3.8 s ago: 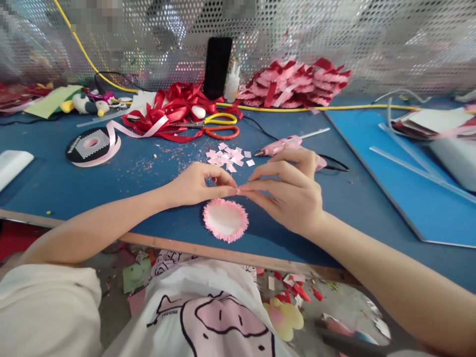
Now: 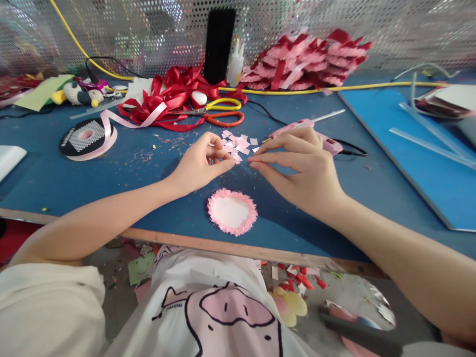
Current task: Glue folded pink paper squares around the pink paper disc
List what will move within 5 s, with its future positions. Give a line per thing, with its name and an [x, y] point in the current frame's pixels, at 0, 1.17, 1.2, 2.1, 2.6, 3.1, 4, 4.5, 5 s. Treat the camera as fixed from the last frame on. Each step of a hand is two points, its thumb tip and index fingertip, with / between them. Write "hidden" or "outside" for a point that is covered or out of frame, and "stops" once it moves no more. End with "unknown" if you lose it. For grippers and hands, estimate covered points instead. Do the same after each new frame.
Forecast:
pink fringed paper disc: [231, 211] [230, 211] [230, 211] [234, 195] stops
pink hot glue gun: [303, 129] [303, 129] [303, 129] [299, 132] [276, 133] [270, 141] [275, 142] [298, 112] [306, 129]
small pink paper square: [237, 161] [229, 153] [229, 153] [226, 159] [226, 168] [228, 172] [229, 173] [231, 168] [233, 161]
left hand: [232, 165]/[216, 152] [227, 156]/[214, 149] [227, 155]/[214, 149] [222, 161]/[212, 150] [225, 165]/[219, 158] [223, 170]/[223, 162] [222, 172]/[223, 164] [227, 168]/[224, 164] [230, 162]/[218, 160]
right hand: [252, 162]/[247, 165] [250, 244]/[241, 219] [248, 240]/[242, 219] [293, 144]/[307, 148] [273, 148]/[280, 137] [270, 148]/[275, 139] [274, 144]/[276, 135] [292, 130]/[308, 108] [286, 132]/[305, 120]

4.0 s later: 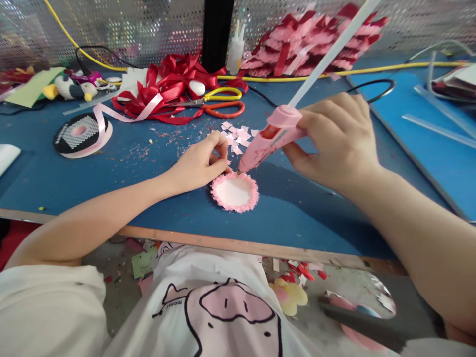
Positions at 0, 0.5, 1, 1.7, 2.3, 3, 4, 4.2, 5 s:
pink fringed paper disc: [235, 191] [235, 191] [235, 191] [235, 191] [235, 191] [236, 195] [237, 194] [235, 198] [236, 208]
pink hot glue gun: [277, 133] [303, 100] [311, 118] stops
small pink paper square: [229, 168] [231, 162] [232, 155] [244, 162] [247, 169] [244, 176] [246, 174] [246, 177] hidden
left hand: [222, 166]/[222, 158] [226, 162]/[223, 158] [229, 156]/[217, 154] [244, 163]/[216, 154] [227, 186]/[235, 168] [226, 184]/[242, 171] [228, 186]/[241, 173] [239, 185]/[241, 171] [213, 143]/[213, 146]
right hand: [277, 135]/[278, 126] [295, 120]/[314, 95] [288, 122]/[310, 108] [245, 162]/[247, 160] [251, 166]/[249, 165] [250, 174]/[249, 178] [252, 172]/[252, 179] [251, 172]/[250, 180] [260, 153]/[274, 161]

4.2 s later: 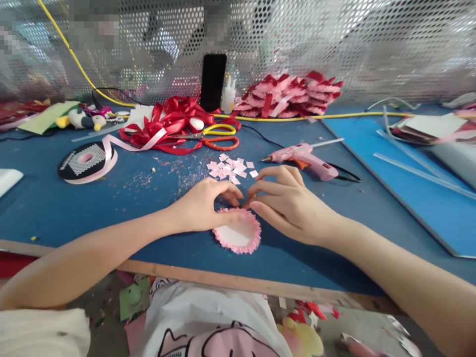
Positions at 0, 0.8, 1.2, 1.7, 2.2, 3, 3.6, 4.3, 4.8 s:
pink fringed paper disc: [237, 230] [239, 240] stops
pink hot glue gun: [300, 157] [300, 157] [300, 157] [300, 157] [300, 157] [300, 157] [272, 156] [259, 169] [260, 168]
small pink paper square: hidden [218, 172] [225, 180] [236, 192] [240, 198] [232, 198] [229, 200] stops
left hand: [240, 216]/[241, 201] [213, 172]/[213, 175] [221, 179]/[225, 181] [233, 190]/[237, 190] [236, 190]/[233, 194] [225, 195]/[223, 200] [221, 197]/[222, 201] stops
right hand: [251, 203]/[250, 210] [258, 184]/[271, 192] [252, 190]/[244, 197] [243, 201]/[236, 206] [245, 199]/[246, 206] [279, 166]/[296, 158] [268, 173]/[283, 164] [264, 179]/[277, 178] [265, 177]/[269, 174]

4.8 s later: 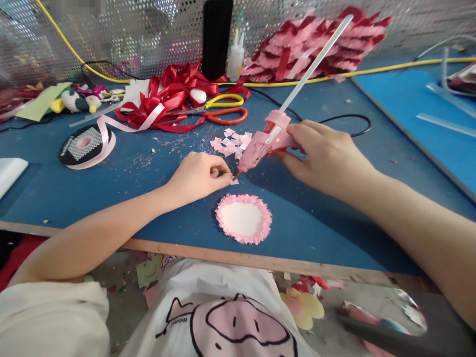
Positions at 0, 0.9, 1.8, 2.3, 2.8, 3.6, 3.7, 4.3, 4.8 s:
pink hot glue gun: [269, 140] [306, 127] stops
small pink paper square: [234, 181] [240, 165] [252, 169] [250, 179] [248, 175] [258, 171] [258, 171] [255, 175] [249, 180]
left hand: [225, 177]/[227, 181] [233, 162]/[227, 169] [245, 170]/[239, 175] [243, 181]/[239, 186] [257, 180]/[233, 184] [266, 184]/[258, 175] [267, 186]/[257, 176] [251, 177]/[252, 181] [244, 177]/[241, 181]
right hand: [275, 151]/[279, 148] [295, 136]/[310, 122] [261, 168]/[257, 172] [259, 172]/[253, 177] [252, 175]/[249, 178] [264, 170]/[258, 175] [263, 173]/[260, 178] [257, 174]/[262, 178] [251, 180]/[262, 182]

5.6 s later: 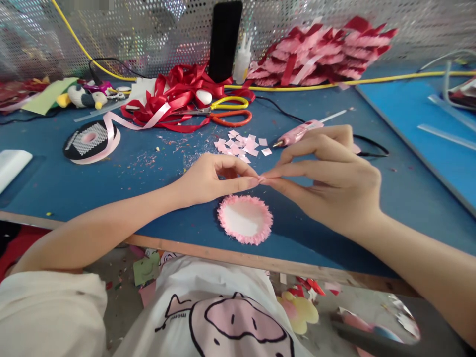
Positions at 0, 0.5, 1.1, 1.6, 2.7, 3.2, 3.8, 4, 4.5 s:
pink fringed paper disc: [245, 219] [245, 219] [245, 219] [245, 219] [245, 219] [245, 219] [245, 219] [244, 219] [238, 209]
small pink paper square: [261, 179] [252, 188] [254, 187] [257, 181] [252, 183] [255, 178] [249, 174] [245, 160] [239, 160]
left hand: [266, 189]/[257, 185] [244, 196]/[243, 194] [250, 195]/[247, 192] [263, 191]/[250, 188] [250, 190]/[245, 189] [262, 190]/[238, 170] [249, 179]/[230, 164] [244, 161]/[223, 156] [236, 163]/[217, 156]
right hand: [261, 177]/[262, 179] [251, 194]/[252, 179] [252, 185]/[257, 187] [260, 175]/[259, 184] [253, 180]/[258, 183] [259, 175]/[260, 176] [261, 193]/[258, 185] [260, 238]/[260, 216] [264, 188]/[265, 185]

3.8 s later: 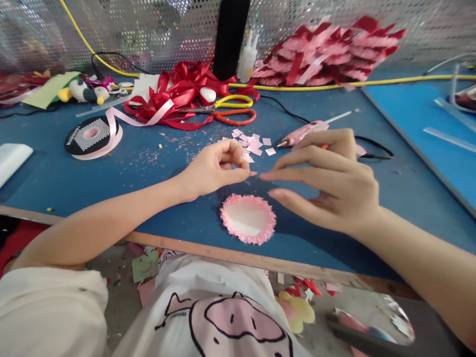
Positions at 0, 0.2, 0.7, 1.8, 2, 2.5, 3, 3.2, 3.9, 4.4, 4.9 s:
pink fringed paper disc: [248, 218] [247, 218] [242, 208] stops
pink hot glue gun: [314, 129] [314, 129] [314, 129] [297, 145] [296, 152] [302, 154] [303, 155] [307, 158] [327, 110] [326, 135] [323, 132]
small pink paper square: [253, 174] [249, 159] [242, 159] [245, 174] [245, 175] [244, 176] [244, 176] [244, 176] [249, 175] [255, 171] [258, 174]
left hand: [253, 179]/[234, 162] [248, 160]/[227, 155] [239, 161]/[221, 154] [237, 175]/[233, 169] [235, 174]/[234, 169] [236, 175]/[234, 172] [235, 176]/[233, 173] [236, 176]/[233, 173] [242, 175]/[231, 173] [250, 173]/[228, 166] [257, 180]/[229, 167]
right hand: [265, 192]/[262, 184] [262, 238]/[263, 216] [267, 187]/[269, 184] [290, 153]/[305, 152] [290, 156]/[295, 145] [293, 158]/[293, 140] [303, 150]/[297, 142] [307, 149]/[301, 142] [313, 126]/[333, 101] [290, 140]/[301, 130] [262, 173]/[264, 172]

